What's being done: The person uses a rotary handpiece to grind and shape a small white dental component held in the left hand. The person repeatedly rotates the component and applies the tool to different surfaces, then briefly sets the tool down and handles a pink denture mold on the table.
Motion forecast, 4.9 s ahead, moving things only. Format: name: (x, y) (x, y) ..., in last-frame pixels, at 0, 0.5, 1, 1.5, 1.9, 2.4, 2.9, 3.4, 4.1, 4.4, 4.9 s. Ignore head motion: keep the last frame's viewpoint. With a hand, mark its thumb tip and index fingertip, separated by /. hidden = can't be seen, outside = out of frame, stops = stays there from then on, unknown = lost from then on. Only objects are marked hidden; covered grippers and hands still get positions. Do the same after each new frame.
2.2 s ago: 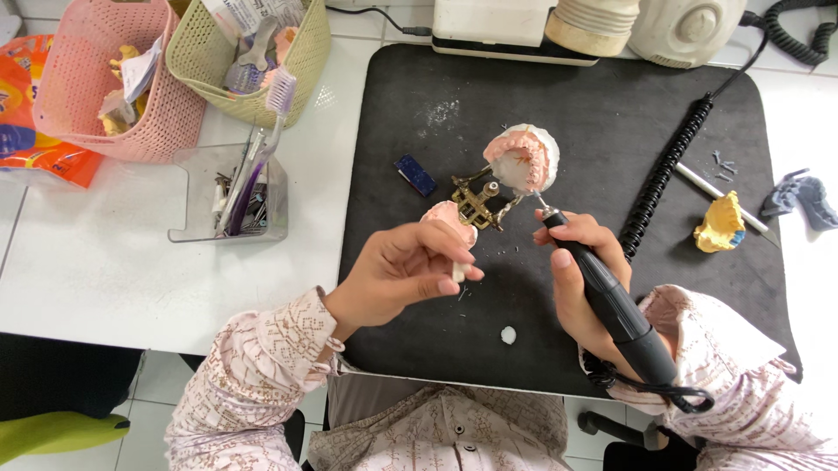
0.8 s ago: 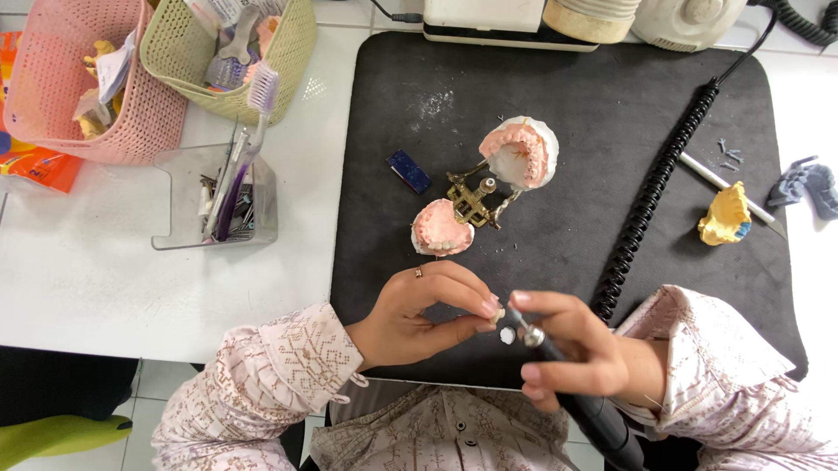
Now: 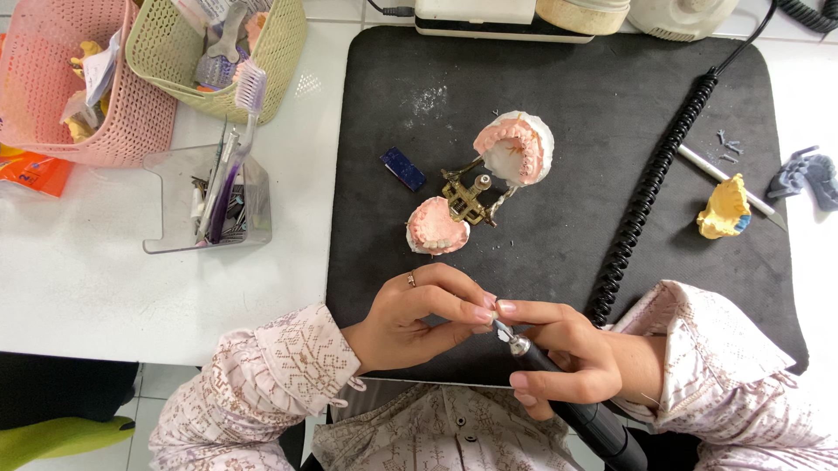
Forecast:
black rotary handpiece: (579, 407) (580, 407) (583, 407) (583, 404) (579, 402) (578, 400) (573, 398) (574, 400) (572, 396) stops
small white dental component: (492, 315) (493, 317) (495, 318) (494, 311) (491, 311) (490, 310) (487, 307) (484, 306) (480, 302) stops
left hand: (481, 332)/(480, 316) (482, 331)/(483, 321) (483, 330)/(484, 320) (486, 326)/(483, 318) (487, 326)/(484, 320) (484, 325)/(482, 317) (482, 321)/(479, 310) (479, 325)/(468, 301) (472, 317)/(467, 294) (478, 317)/(470, 293) (480, 319)/(469, 293)
right hand: (519, 379)/(523, 374) (518, 380)/(523, 375) (521, 380)/(525, 377) (520, 375)/(524, 369) (513, 372)/(519, 366) (514, 371)/(518, 365) (508, 369)/(512, 363) (511, 369)/(512, 360) (509, 367)/(510, 357) stops

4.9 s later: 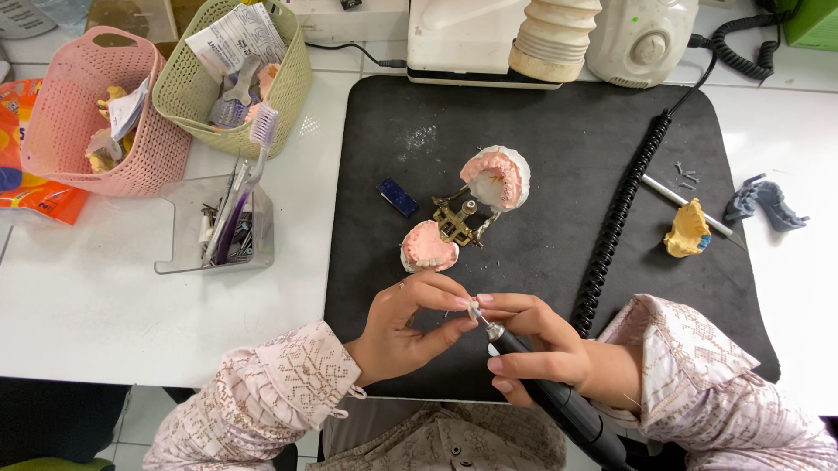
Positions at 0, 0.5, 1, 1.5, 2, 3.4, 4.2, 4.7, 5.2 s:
left hand: (469, 329)/(458, 302) (469, 329)/(458, 303) (469, 329)/(461, 302) (469, 323)/(461, 304) (468, 323)/(462, 304) (459, 310)/(467, 300) (457, 305)/(464, 294) (462, 313)/(473, 291) (464, 315)/(477, 298)

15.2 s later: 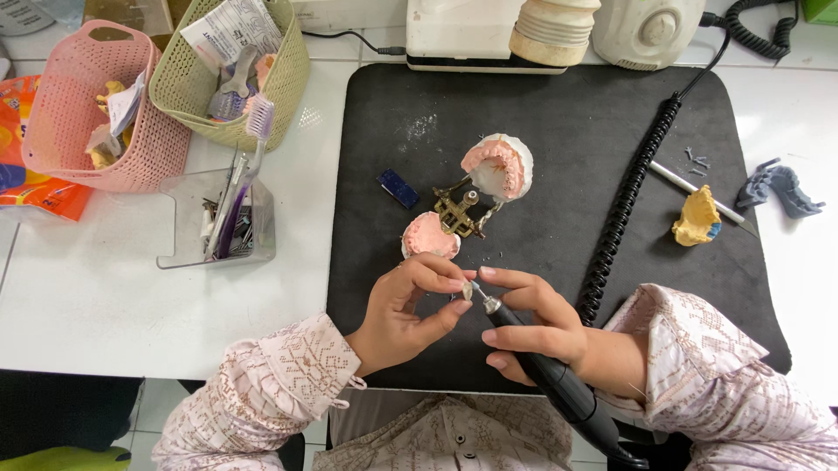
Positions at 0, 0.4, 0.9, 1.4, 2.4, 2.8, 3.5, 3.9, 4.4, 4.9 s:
small white dental component: (467, 290) (468, 289) (468, 287) (467, 290) (464, 298) (466, 297) (461, 294) (459, 288) (449, 278) (451, 274)
left hand: (462, 310)/(452, 292) (464, 309)/(454, 291) (463, 307)/(455, 289) (464, 307)/(457, 289) (454, 295)/(459, 290) (456, 295)/(463, 290) (453, 292)/(470, 285) (447, 284)/(475, 288) (446, 274)/(459, 276) (444, 271)/(460, 272)
right hand: (488, 356)/(490, 335) (489, 357)/(490, 335) (492, 354)/(493, 332) (487, 358)/(489, 337) (489, 368)/(493, 347) (489, 365)/(494, 346) (503, 351)/(507, 326) stops

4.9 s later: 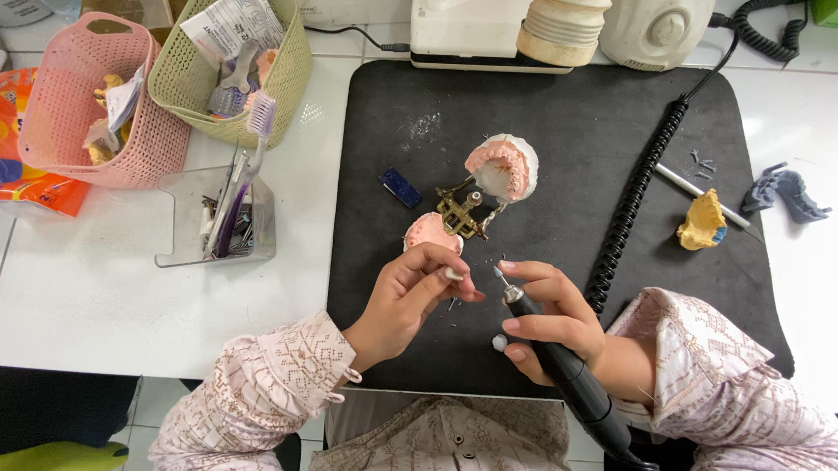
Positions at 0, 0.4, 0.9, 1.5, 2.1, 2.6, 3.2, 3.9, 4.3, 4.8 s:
black rotary handpiece: (564, 364) (564, 364) (564, 364) (564, 378) (554, 383) (554, 383) (554, 383) (562, 377) (566, 358) (569, 353)
small white dental component: (453, 273) (453, 275) (460, 280) (468, 298) (470, 296) (470, 296) (470, 296) (466, 290) (464, 276) (470, 278)
left hand: (446, 270)/(463, 271) (446, 273)/(458, 273) (454, 281)/(461, 279) (460, 302)/(460, 300) (462, 299)/(460, 299) (461, 300)/(461, 298) (462, 301)/(461, 299) (460, 296)/(463, 292) (458, 282)/(464, 275) (467, 287)/(472, 279)
right hand: (504, 347)/(511, 322) (502, 347)/(510, 322) (502, 345)/(509, 321) (502, 368)/(505, 343) (491, 379)/(494, 354) (493, 380)/(492, 355) (493, 376)/(492, 354) (501, 369)/(503, 344) (509, 343)/(511, 318) (511, 335)/(513, 310)

